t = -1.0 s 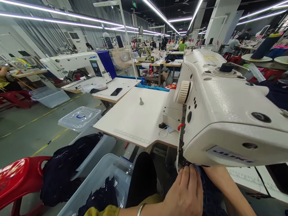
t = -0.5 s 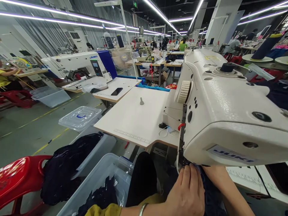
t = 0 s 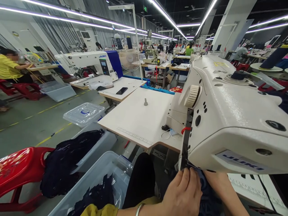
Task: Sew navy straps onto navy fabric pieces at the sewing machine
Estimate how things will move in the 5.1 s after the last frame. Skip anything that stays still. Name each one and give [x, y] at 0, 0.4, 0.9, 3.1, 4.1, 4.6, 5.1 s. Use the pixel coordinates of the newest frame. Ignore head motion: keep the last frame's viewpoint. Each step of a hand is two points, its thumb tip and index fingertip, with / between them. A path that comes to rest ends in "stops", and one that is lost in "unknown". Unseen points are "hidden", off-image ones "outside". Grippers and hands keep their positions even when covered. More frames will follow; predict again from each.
navy lace fabric piece with strap: [207, 195] [206, 197] [207, 198] [197, 205] outside outside outside
left hand: [202, 189]/[198, 174] [200, 191]/[197, 174] [201, 193]/[200, 175] [131, 145]/[129, 148] [189, 197]/[193, 206] [194, 214]/outside [195, 201]/[188, 196]
right hand: [197, 154]/[197, 146] [197, 153]/[196, 146] [197, 160]/[193, 162] outside [200, 194]/[193, 196] [201, 192]/[197, 199] [208, 200]/[206, 199]

